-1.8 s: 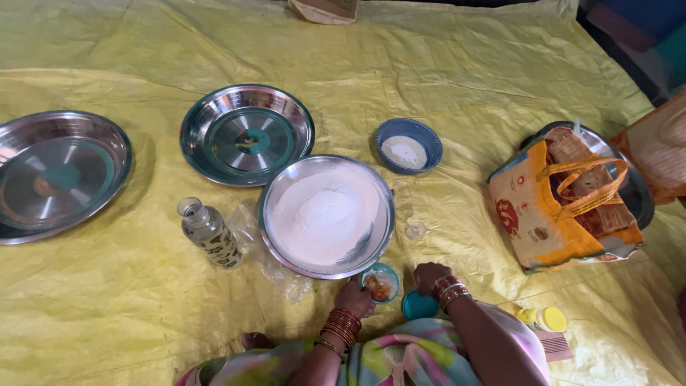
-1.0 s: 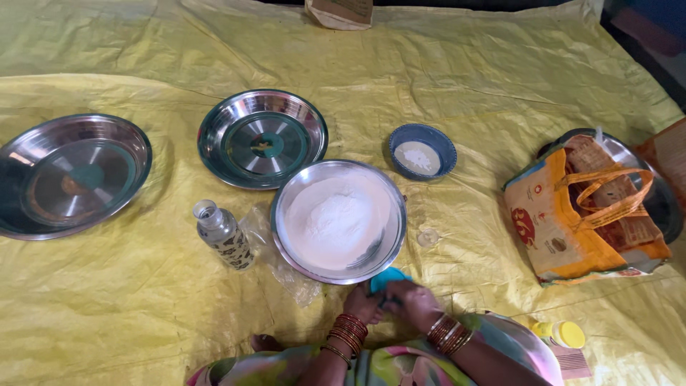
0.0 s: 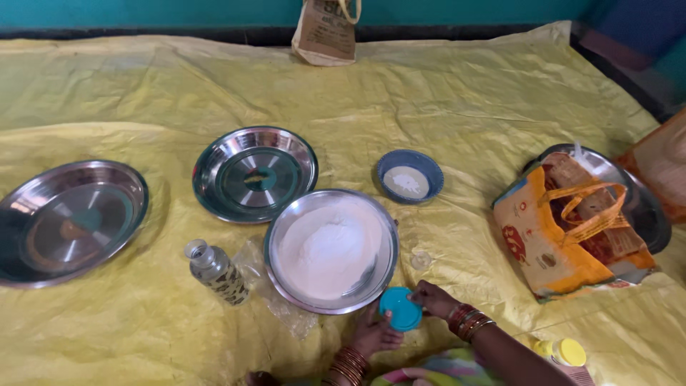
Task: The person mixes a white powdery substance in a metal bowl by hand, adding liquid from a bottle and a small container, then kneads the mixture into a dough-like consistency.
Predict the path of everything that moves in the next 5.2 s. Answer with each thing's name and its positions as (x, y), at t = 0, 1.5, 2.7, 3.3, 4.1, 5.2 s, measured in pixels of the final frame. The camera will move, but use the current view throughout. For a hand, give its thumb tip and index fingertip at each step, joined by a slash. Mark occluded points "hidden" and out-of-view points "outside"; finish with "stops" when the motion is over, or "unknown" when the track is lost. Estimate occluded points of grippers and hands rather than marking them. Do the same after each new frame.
small teal plastic container: (399, 312) (501, 325) stops
round teal lid: (401, 308) (507, 323) stops
blue flour sieve bowl: (409, 177) (395, 175) outside outside hidden hidden
left hand: (390, 315)/(381, 301) (320, 251)/(309, 226) outside (17, 349)/outside (341, 237)/(329, 221) (277, 258)/(269, 248)
right hand: (408, 295)/(412, 293) (406, 199)/(414, 204) (388, 253)/(384, 254) (389, 269)/(391, 259) (342, 256)/(342, 236) (326, 237)/(323, 231)

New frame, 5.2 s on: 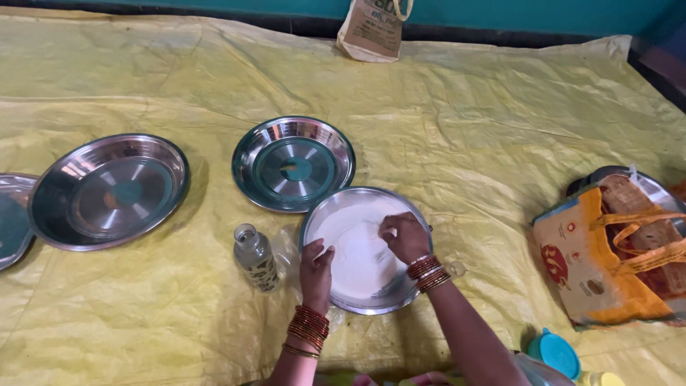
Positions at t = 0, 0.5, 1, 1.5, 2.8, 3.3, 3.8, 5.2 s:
small labelled spice jar: (591, 381) (591, 381) (582, 349) (572, 315) (336, 260) (352, 265) (347, 247) (396, 195)
yellow jar lid: (612, 381) (612, 381) hidden hidden (420, 301) (407, 320) stops
left hand: (331, 250)/(322, 240) (335, 252)/(318, 237) (339, 253)/(320, 237) (361, 260)/(351, 241) (353, 273)/(344, 242) (363, 274)/(357, 237) (354, 266)/(347, 230) (309, 247)/(302, 230)
right hand: (380, 236)/(377, 229) (444, 267)/(440, 259) (594, 357)/(590, 349) (553, 325)/(567, 298) (416, 307)/(406, 292) (363, 287)/(366, 240) (342, 264)/(338, 226) (389, 219)/(398, 189)

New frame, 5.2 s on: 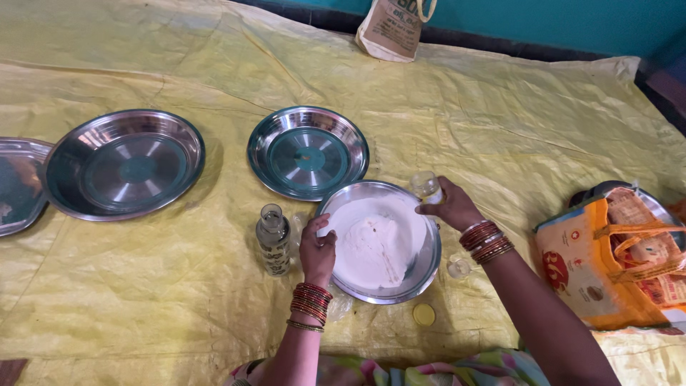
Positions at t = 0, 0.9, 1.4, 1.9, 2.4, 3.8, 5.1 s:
small labelled spice jar: (427, 188) (401, 246) (392, 252) (397, 255) (398, 265) (554, 313) (546, 311)
yellow jar lid: (423, 314) (423, 314) (432, 286) (442, 254) (409, 260) hidden (565, 309)
left hand: (333, 233)/(327, 215) (408, 268)/(397, 234) (394, 270)/(382, 238) (399, 275)/(391, 242) (406, 286)/(398, 251) (387, 256)/(380, 223) (360, 231)/(376, 227)
right hand: (416, 212)/(425, 183) (413, 264)/(413, 252) (410, 315)/(418, 294) (438, 264)/(449, 256) (397, 282)/(400, 241) (541, 298)/(568, 286) (362, 221)/(371, 198)

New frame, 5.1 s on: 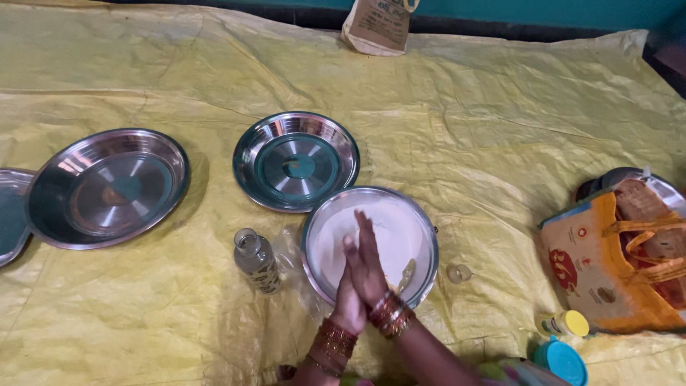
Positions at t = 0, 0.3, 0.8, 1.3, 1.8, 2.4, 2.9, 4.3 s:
left hand: (346, 254)/(366, 245) (352, 253)/(371, 244) (335, 255)/(310, 247) (327, 255)/(307, 253) (330, 254)/(309, 251) (326, 251)/(307, 248) (321, 250)/(305, 247) (321, 247)/(310, 243)
right hand: (347, 244)/(358, 217) (340, 225)/(356, 192) (385, 290)/(399, 283) (355, 248)/(370, 226) (349, 251)/(357, 218) (368, 251)/(372, 221) (362, 248)/(367, 221) (350, 242)/(355, 223)

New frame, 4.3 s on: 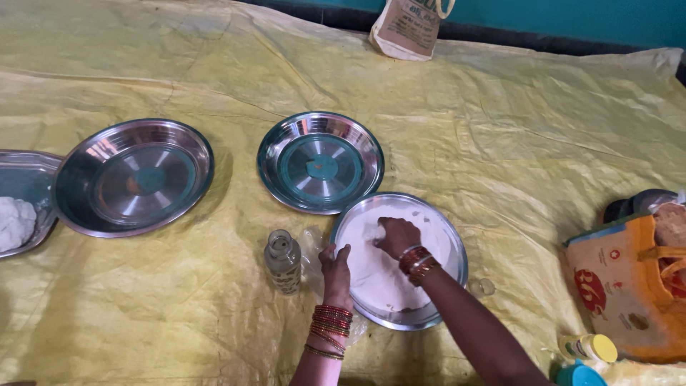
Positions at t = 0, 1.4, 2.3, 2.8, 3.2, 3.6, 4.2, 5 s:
right hand: (374, 244)/(380, 224) (395, 277)/(419, 249) (379, 253)/(393, 236) (373, 266)/(372, 242) (364, 256)/(360, 223) (390, 232)/(396, 216) (387, 243)/(390, 225) (402, 246)/(407, 229)

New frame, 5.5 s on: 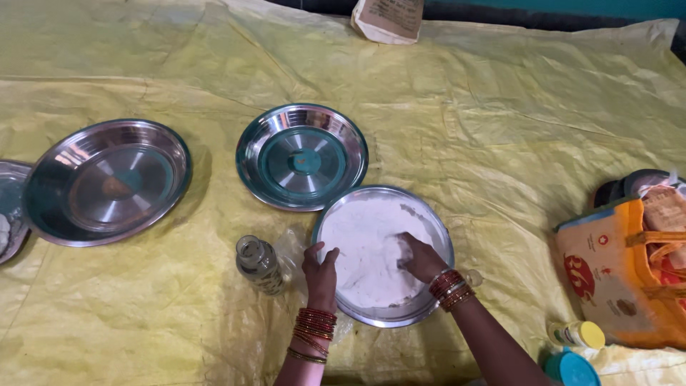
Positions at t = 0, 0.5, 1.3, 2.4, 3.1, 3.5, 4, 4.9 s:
right hand: (395, 266)/(398, 235) (383, 296)/(401, 262) (361, 259)/(358, 242) (346, 245)/(344, 229) (356, 236)/(359, 215) (337, 270)/(330, 248) (342, 242)/(346, 216) (351, 272)/(340, 262)

